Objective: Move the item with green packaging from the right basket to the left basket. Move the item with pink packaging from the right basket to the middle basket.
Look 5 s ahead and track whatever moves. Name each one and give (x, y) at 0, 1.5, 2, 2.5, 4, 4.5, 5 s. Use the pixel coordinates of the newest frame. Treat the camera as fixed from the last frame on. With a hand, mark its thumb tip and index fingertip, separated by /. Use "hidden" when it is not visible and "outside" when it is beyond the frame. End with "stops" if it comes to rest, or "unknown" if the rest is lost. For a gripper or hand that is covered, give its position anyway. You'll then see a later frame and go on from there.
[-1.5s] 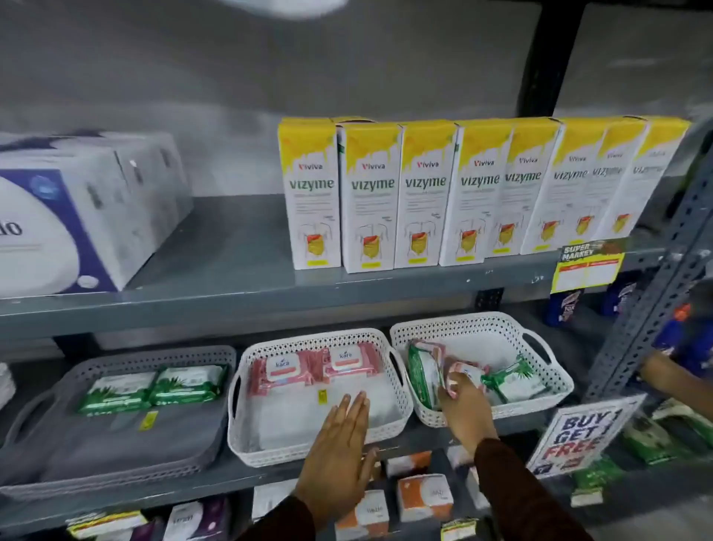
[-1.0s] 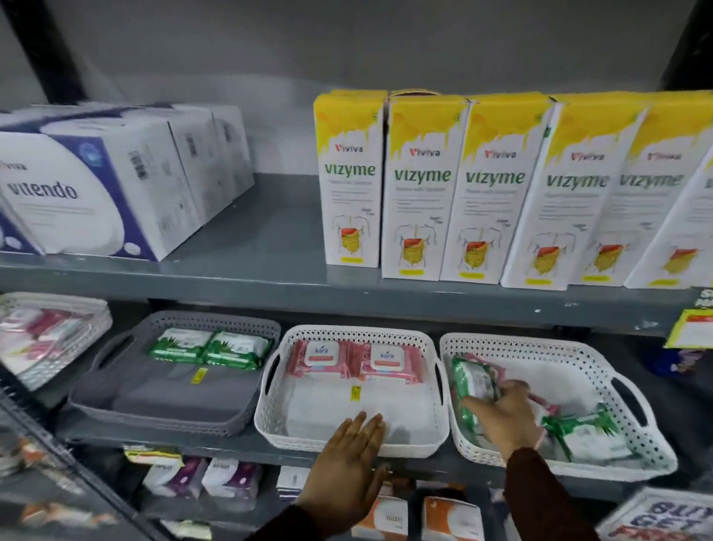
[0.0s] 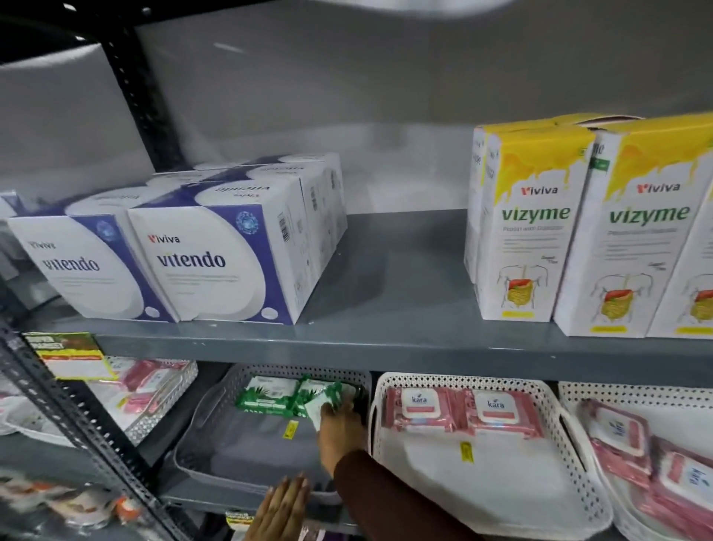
green wipes pack: (324, 405) (327, 424) stops
pink Kara wipes pack: (616, 438) (563, 399) (518, 444) stops
pink Kara wipes pack: (685, 491) (685, 491) (685, 491) (682, 462) (449, 464) stops
green wipes pack: outside outside outside outside outside outside (506, 396)
left hand: (302, 508)/(306, 465) (509, 525)/(485, 484) (534, 533)/(508, 479) (495, 534)/(473, 478) outside/(644, 530) outside/(630, 527) (402, 503)/(383, 460)
right hand: (332, 428)/(334, 412) (554, 413)/(584, 374) (568, 417)/(583, 410) (651, 451)/outside outside outside (491, 417)/(509, 376)

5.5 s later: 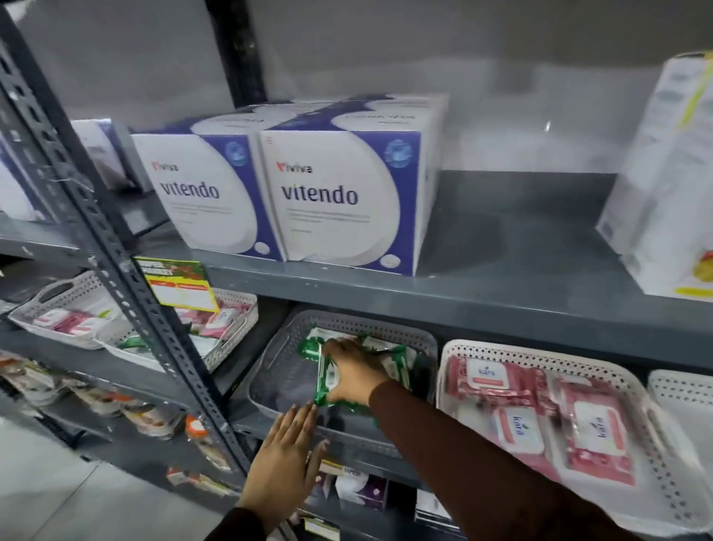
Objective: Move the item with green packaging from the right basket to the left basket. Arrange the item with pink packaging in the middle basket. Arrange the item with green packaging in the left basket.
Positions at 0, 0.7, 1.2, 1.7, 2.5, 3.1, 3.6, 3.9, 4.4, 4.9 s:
green wipes pack: (392, 366) (392, 366) (392, 366) (392, 366) (392, 366) (392, 366) (391, 384) (372, 400) (374, 389) (374, 389)
pink Kara wipes pack: (596, 431) (596, 431) (596, 431) (596, 431) (590, 449) (590, 440) stops
pink Kara wipes pack: (521, 437) (521, 437) (508, 440) (492, 421) stops
left hand: (323, 444)/(311, 418) (474, 365)/(491, 388) (519, 391)/(504, 397) (493, 371)/(481, 394) (563, 396)/(598, 434) (413, 355)/(444, 378) (367, 372)/(398, 391) (333, 355)/(362, 384) (336, 364)/(342, 374) (311, 355)/(317, 353)
right hand: (329, 400)/(328, 353) (563, 413)/(554, 408) (562, 426)/(523, 415) (547, 406)/(521, 404) (613, 450)/(594, 435) (556, 410)/(540, 395) (397, 350)/(391, 357) (390, 394)/(389, 393) (393, 397)/(386, 399) (324, 394)/(319, 394)

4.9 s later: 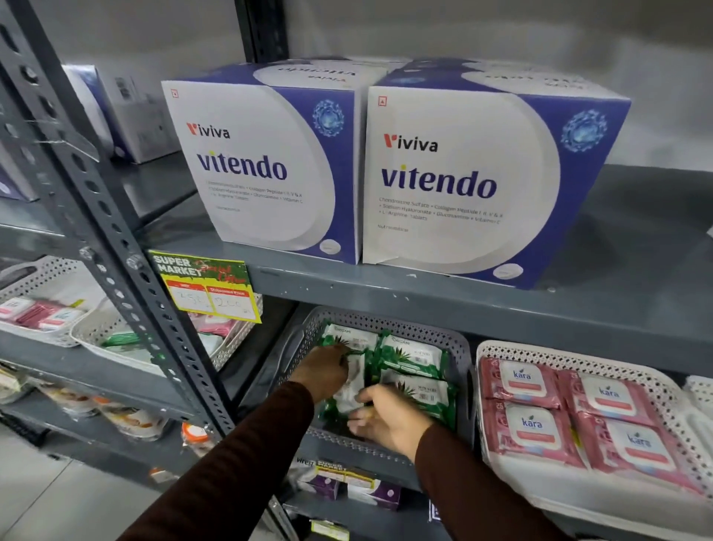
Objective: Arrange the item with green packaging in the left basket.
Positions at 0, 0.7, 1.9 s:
left hand: (339, 358)/(342, 355) (347, 363)/(338, 332) (547, 422)/(527, 379)
right hand: (358, 404)/(350, 403) (403, 379)/(419, 354) (611, 434)/(610, 403)

